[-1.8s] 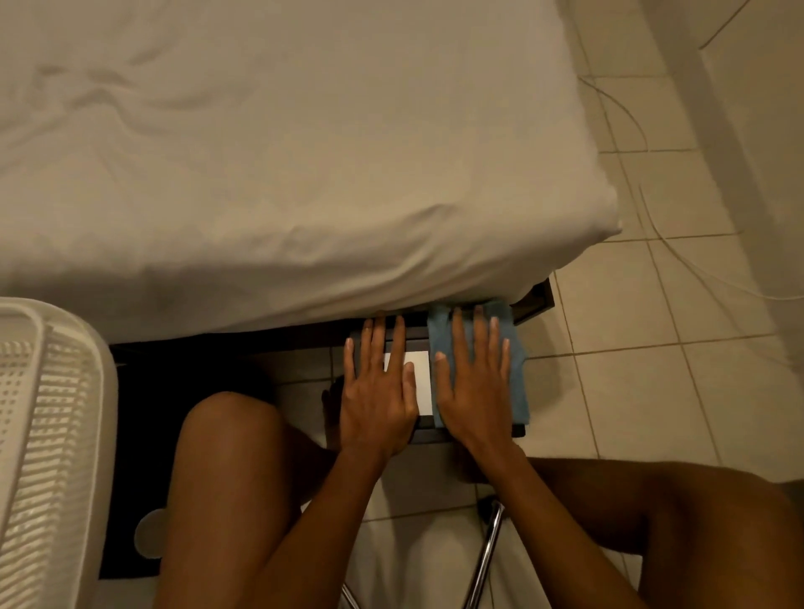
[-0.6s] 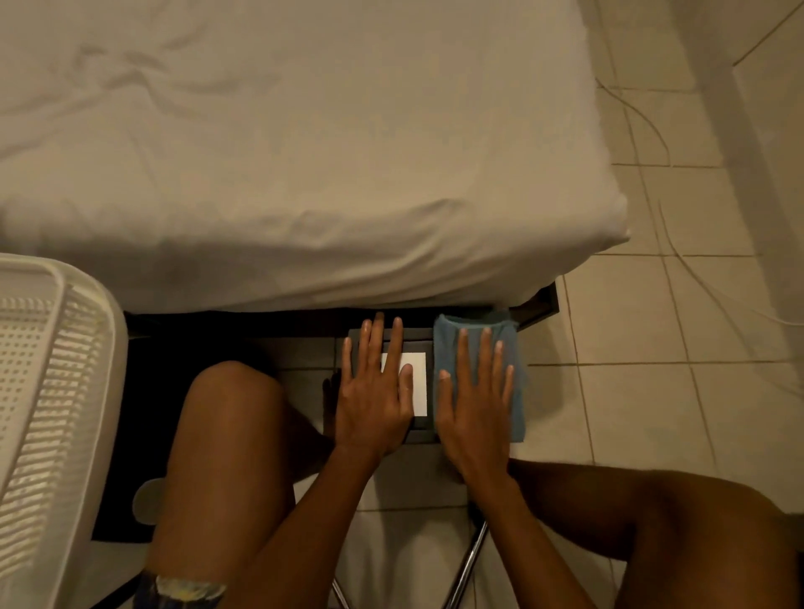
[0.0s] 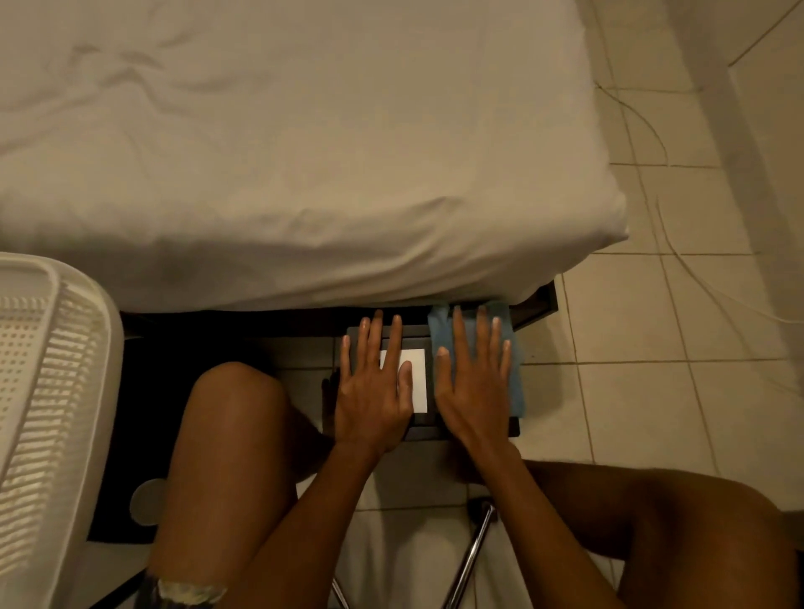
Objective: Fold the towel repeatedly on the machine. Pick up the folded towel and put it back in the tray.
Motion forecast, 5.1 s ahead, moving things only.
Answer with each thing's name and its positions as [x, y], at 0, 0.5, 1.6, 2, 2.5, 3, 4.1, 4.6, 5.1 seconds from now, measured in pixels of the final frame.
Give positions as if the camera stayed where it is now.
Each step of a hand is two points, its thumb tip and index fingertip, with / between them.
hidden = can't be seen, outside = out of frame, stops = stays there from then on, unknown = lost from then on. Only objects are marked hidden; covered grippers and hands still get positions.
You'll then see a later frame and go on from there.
blue towel: [476, 360] [478, 375] [478, 376] [470, 379] [470, 379] [474, 380] [490, 393] [515, 435] [521, 470]
left hand: [404, 364]/[390, 320] [403, 366]/[389, 322] [401, 365]/[391, 322] [416, 350]/[399, 319] [465, 334]/[454, 316] [452, 333]/[467, 327] [513, 346]/[503, 358] [547, 404]/[549, 450] [546, 462]/[520, 474]
right hand: [444, 352]/[464, 312] [444, 385]/[465, 345] [444, 383]/[467, 342] [508, 349]/[506, 320] [506, 345]/[502, 337] [507, 341]/[506, 334] [539, 336]/[536, 330] [571, 364]/[539, 341] [583, 406]/[546, 415]

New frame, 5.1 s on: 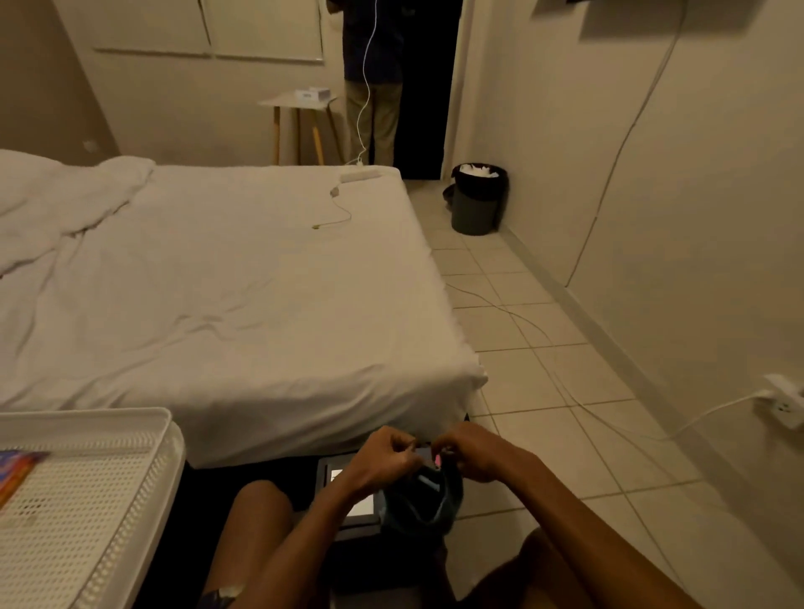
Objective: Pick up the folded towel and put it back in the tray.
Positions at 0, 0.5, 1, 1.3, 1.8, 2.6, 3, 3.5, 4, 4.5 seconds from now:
blue towel: [421, 495] [430, 440] [424, 371] [431, 365] [421, 358] [391, 324] [388, 341] [355, 307] [99, 252] outside
left hand: [418, 465]/[401, 464] [378, 409]/[378, 395] [378, 254]/[403, 260] [360, 241]/[364, 265] [371, 214]/[354, 216] [335, 162]/[329, 167] [328, 196]/[318, 192] [265, 187]/[268, 149] outside outside
right hand: [464, 465]/[441, 472] [486, 381]/[487, 389] [529, 281]/[523, 281] [522, 247]/[522, 252] [524, 212]/[513, 216] [503, 186]/[506, 195] [498, 203]/[501, 206] [455, 181]/[456, 179] [198, 60]/[210, 63] outside/[19, 147]

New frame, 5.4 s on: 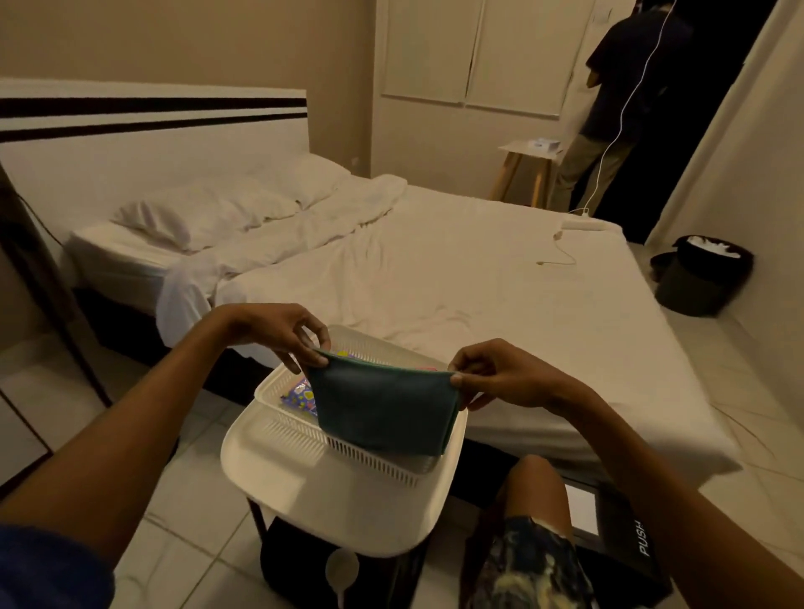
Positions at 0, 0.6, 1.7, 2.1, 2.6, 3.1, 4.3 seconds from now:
blue towel: [382, 404] [391, 420] [389, 430] [388, 437] [386, 441] [394, 427] [401, 353]
left hand: [325, 363]/[323, 356] [366, 368]/[357, 365] [352, 406]/[357, 407] [356, 398]/[345, 396] [353, 398]/[351, 396] [356, 393]/[353, 389] [352, 310]/[357, 308]
right hand: [452, 377]/[452, 382] [441, 384]/[441, 387] [438, 419]/[439, 415] [434, 406]/[430, 394] [426, 403]/[427, 405] [434, 396]/[427, 394] [455, 338]/[450, 335]

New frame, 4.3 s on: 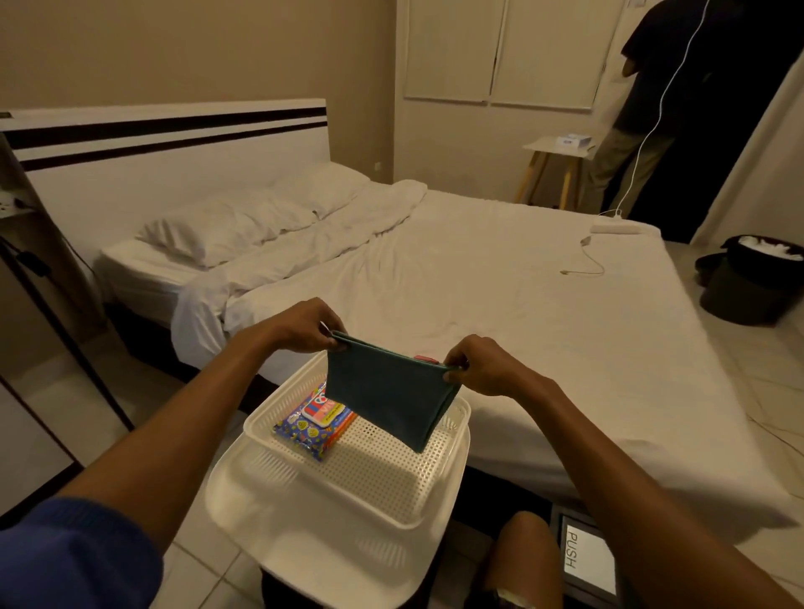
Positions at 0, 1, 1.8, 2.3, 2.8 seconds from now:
blue towel: [389, 389] [392, 445] [390, 439] [395, 445] [395, 451]
left hand: [338, 343]/[345, 340] [381, 392]/[374, 384] [337, 435]/[329, 424] [335, 461]/[332, 446] [337, 455]/[332, 438]
right hand: [448, 374]/[444, 369] [453, 408]/[454, 398] [406, 506]/[407, 476] [414, 497]/[413, 475] [409, 503]/[417, 485]

